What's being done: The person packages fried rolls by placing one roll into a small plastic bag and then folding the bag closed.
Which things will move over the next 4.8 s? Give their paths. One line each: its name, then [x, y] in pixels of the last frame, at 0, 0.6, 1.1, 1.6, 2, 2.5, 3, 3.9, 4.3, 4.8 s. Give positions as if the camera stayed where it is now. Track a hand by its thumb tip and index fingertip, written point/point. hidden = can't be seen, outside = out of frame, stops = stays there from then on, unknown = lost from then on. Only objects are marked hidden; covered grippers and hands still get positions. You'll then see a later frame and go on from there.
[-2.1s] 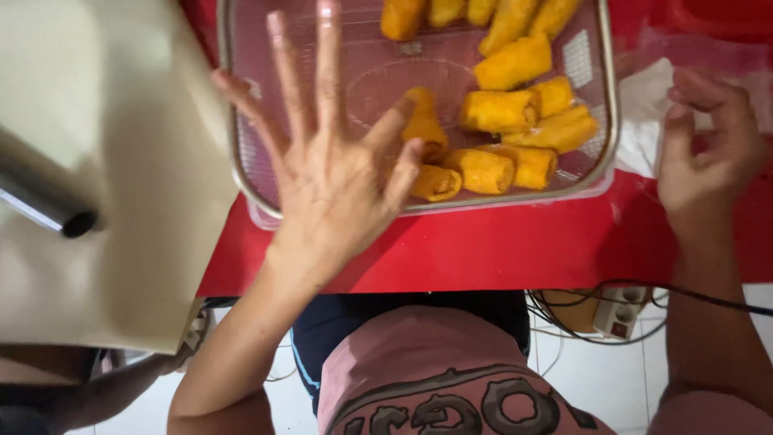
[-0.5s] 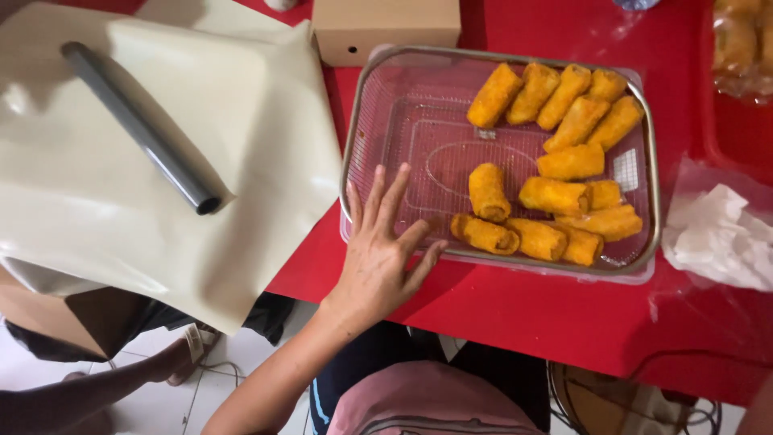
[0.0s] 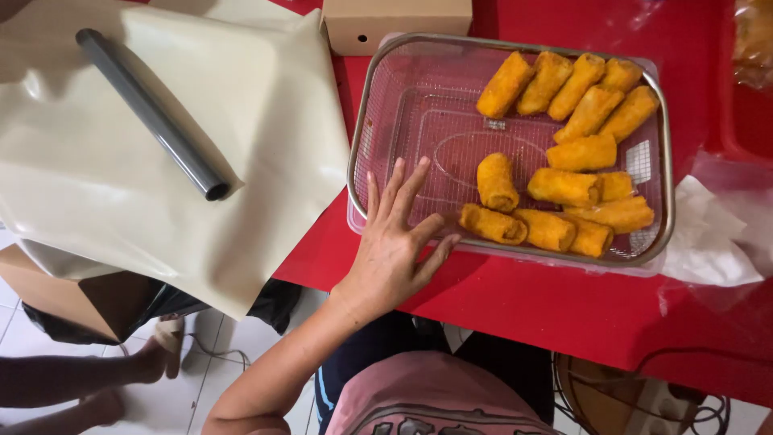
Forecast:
clear plastic bag: hidden [663, 156] [540, 162] [491, 148] [484, 152] [488, 123] [498, 113] [541, 90] [533, 132] [512, 156]
left hand: [453, 241]/[445, 227] [531, 254]/[509, 164] [484, 188]/[497, 172] [442, 159]/[439, 165] [455, 165]/[449, 164] [458, 163]/[447, 164] [442, 146]/[442, 143] [201, 127]/[128, 90] [481, 139]/[493, 109] [476, 137]/[500, 120]

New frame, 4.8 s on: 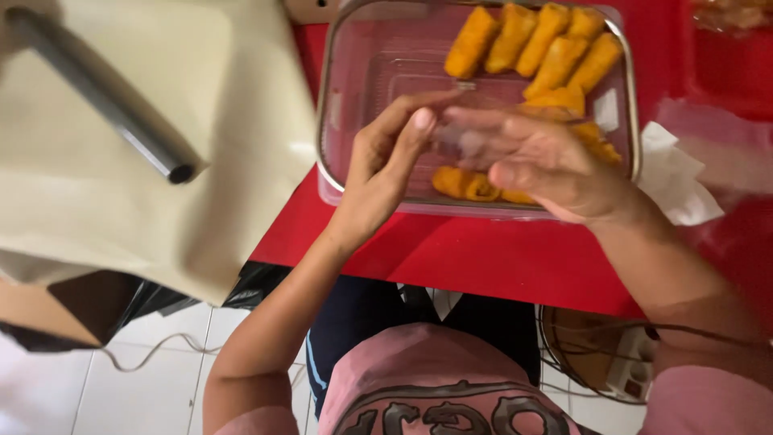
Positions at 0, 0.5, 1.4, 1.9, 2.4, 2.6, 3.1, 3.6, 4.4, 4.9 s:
clear plastic bag: [471, 135] [475, 145] [386, 96] [374, 92] [385, 102] [389, 102] [396, 107] [426, 117] [439, 126] [440, 147]
orange fried roll: [531, 133] [531, 133] [531, 133] [531, 133] [528, 153] [530, 151] [543, 114] [487, 113] [475, 112] [465, 144]
left hand: [429, 119]/[455, 95] [453, 137]/[452, 118] [321, 78]/[338, 82] [307, 80]/[332, 88] [316, 85]/[347, 90] [320, 87]/[353, 90] [341, 91]/[374, 90] [389, 100]/[397, 117] [420, 124]/[443, 89] [435, 142]/[449, 119]
right hand: [495, 181]/[457, 117] [462, 224]/[444, 134] [633, 178]/[633, 141] [567, 131]/[582, 115] [516, 164]/[550, 140] [526, 168]/[547, 126] [552, 141]/[562, 95] [479, 138]/[501, 95] [484, 135]/[486, 95] [502, 172]/[484, 123]

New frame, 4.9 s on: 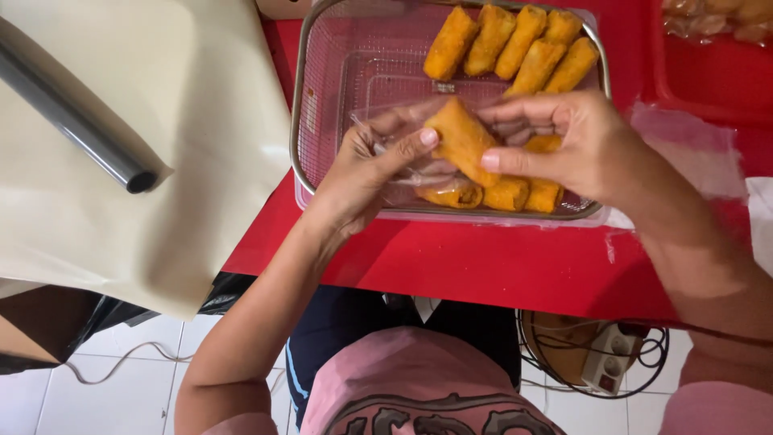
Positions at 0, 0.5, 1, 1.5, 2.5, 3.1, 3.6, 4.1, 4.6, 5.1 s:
clear plastic bag: [435, 145] [436, 151] [437, 147] [446, 136] [431, 124] [457, 102] [446, 96] [435, 88] [440, 114] [429, 103]
orange fried roll: [465, 141] [465, 147] [466, 146] [492, 130] [483, 127] [475, 97] [460, 104] [449, 92] [422, 121] [386, 123]
left hand: [431, 140]/[444, 118] [423, 138]/[448, 123] [440, 155]/[450, 112] [428, 136]/[445, 121] [379, 139]/[444, 104] [442, 142]/[450, 92] [465, 167]/[454, 97] [472, 170]/[468, 129] [426, 132]/[430, 109] [393, 127]/[410, 103]
right hand: [497, 170]/[478, 121] [501, 159]/[483, 135] [483, 187]/[474, 137] [501, 166]/[490, 131] [496, 163]/[484, 129] [493, 147]/[477, 110] [496, 147]/[480, 99] [498, 126]/[475, 99] [485, 124]/[480, 110] [463, 157]/[440, 114]

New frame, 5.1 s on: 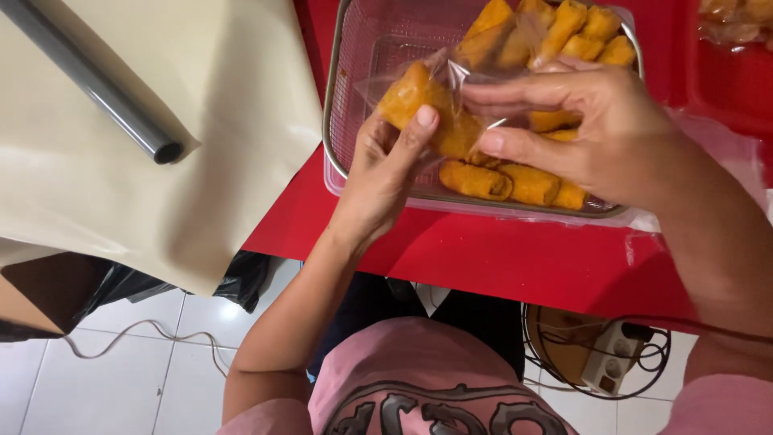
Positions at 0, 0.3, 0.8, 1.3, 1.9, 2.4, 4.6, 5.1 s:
clear plastic bag: [465, 97] [466, 114] [474, 138] [469, 136] [422, 89] [456, 73] [426, 92] [442, 99]
orange fried roll: [430, 112] [432, 120] [436, 137] [426, 126] [384, 105] [424, 100] [393, 104] [401, 112]
crumpled white tissue: [715, 178] [715, 178] [715, 178] [715, 178] [715, 178] [713, 156] [673, 158] [673, 158]
left hand: [428, 119]/[444, 96] [453, 138]/[448, 58] [468, 161]/[461, 100] [454, 147]/[448, 91] [388, 91]/[394, 81] [414, 69]/[423, 60] [392, 88]/[398, 80] [403, 91]/[412, 99]
right hand: [495, 154]/[475, 108] [514, 193]/[485, 170] [504, 202]/[472, 182] [492, 216]/[466, 156] [629, 116]/[648, 110] [645, 193]/[635, 189] outside unknown

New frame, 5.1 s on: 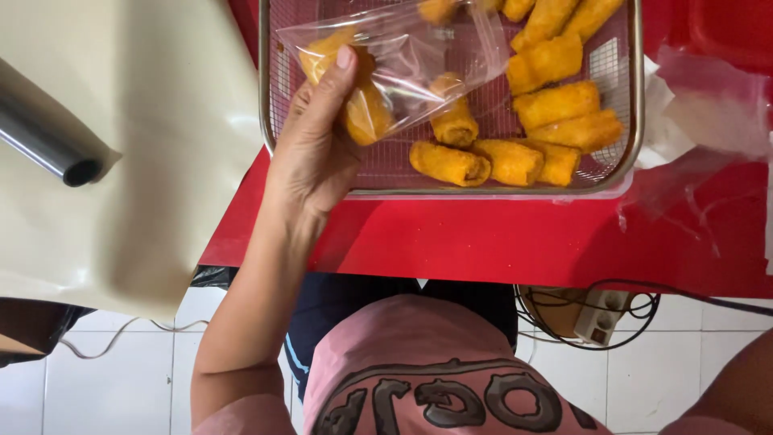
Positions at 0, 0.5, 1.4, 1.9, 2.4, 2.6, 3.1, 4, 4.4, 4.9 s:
clear plastic bag: [393, 66] [423, 75] [405, 67] [412, 53] [411, 57] [447, 55] [469, 68] [527, 106] [531, 126] [529, 144]
orange fried roll: [347, 88] [368, 92] [345, 100] [361, 93] [369, 93] [390, 96] [413, 102] [490, 150] [512, 165] [517, 187]
small green chili: hidden [543, 81] hidden hidden hidden hidden hidden hidden [536, 141] [541, 164]
left hand: [343, 63]/[359, 70] [384, 80]/[394, 22] [335, 75]/[368, 47] [353, 78]/[372, 36] [367, 72]/[388, 48] [396, 72]/[416, 50] [427, 78]/[425, 31] [448, 117]/[439, 54] [483, 129]/[479, 92] [505, 147]/[504, 118]

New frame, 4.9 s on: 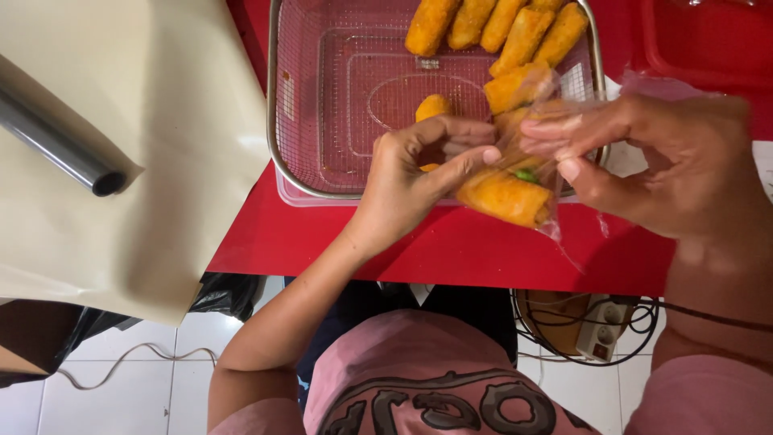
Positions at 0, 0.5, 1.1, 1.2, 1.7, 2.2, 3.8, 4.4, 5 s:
clear plastic bag: [513, 157] [510, 133] [478, 123] [478, 123] [474, 112] [445, 133] [453, 96] [483, 119] [471, 133]
orange fried roll: [505, 197] [494, 171] [456, 168] [459, 170] [451, 156] [448, 152] [438, 141] [468, 165] [461, 170]
small green chili: [525, 175] [513, 152] [471, 141] [473, 145] [466, 127] hidden [453, 113] [491, 136] [480, 139]
left hand: [492, 160]/[490, 134] [449, 140]/[440, 142] [406, 123]/[400, 125] [410, 129]/[394, 122] [423, 104]/[433, 76] [436, 111]/[442, 73] [408, 79]/[414, 34] [426, 77]/[437, 38] [433, 146]/[450, 129]
right hand: [563, 179]/[574, 158] [594, 171]/[607, 143] [528, 133]/[518, 125] [532, 131]/[522, 124] [523, 107]/[526, 94] [454, 50]/[449, 35] [710, 53]/[726, 74] [541, 183]/[508, 111] [510, 150]/[485, 126]

